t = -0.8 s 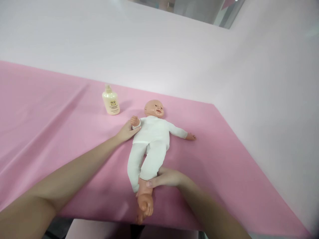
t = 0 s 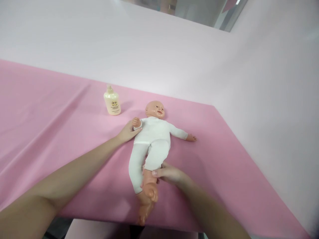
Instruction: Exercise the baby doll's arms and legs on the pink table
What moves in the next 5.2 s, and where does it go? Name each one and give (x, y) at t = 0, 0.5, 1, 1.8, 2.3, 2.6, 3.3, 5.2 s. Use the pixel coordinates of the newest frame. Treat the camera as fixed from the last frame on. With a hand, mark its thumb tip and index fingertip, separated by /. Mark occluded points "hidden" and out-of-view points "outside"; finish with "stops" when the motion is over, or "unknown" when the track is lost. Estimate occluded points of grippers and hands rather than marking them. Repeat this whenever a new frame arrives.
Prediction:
right hand: (148, 174)/(146, 170) (148, 177)/(148, 173) (147, 180)/(148, 174) (149, 173)/(145, 171) (145, 180)/(145, 171) (145, 180)/(144, 172) (144, 181)/(141, 172) (142, 181)/(138, 172)

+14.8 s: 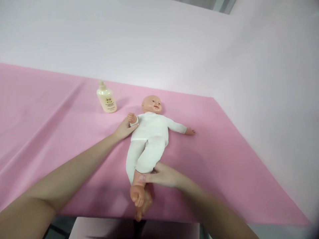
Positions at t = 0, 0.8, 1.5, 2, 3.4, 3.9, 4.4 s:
left hand: (140, 122)/(137, 121) (140, 122)/(137, 121) (140, 122)/(137, 121) (140, 122)/(137, 121) (140, 123)/(137, 124) (140, 125)/(139, 122) (123, 112)/(116, 106)
right hand: (133, 182)/(133, 171) (132, 182)/(132, 170) (132, 182)/(132, 170) (132, 182)/(132, 170) (145, 163)/(141, 160) (160, 141)/(154, 156) (159, 179)/(160, 179)

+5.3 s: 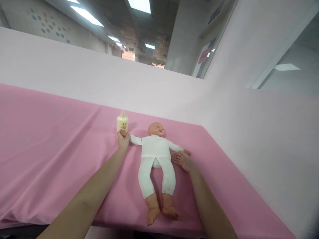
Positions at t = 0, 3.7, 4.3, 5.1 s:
left hand: (129, 133)/(122, 128) (154, 150)/(154, 163) (149, 180)/(152, 177) (140, 183)/(155, 192)
right hand: (176, 151)/(172, 151) (161, 151)/(160, 145) (177, 142)/(184, 140) (173, 144)/(179, 139)

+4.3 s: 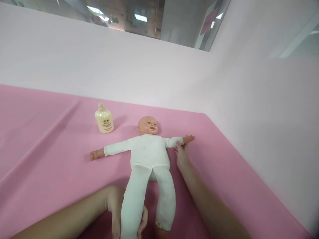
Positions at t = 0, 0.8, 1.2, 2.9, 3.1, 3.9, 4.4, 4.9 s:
left hand: (136, 207)/(144, 193) (120, 220)/(147, 221) (129, 209)/(144, 214) unknown

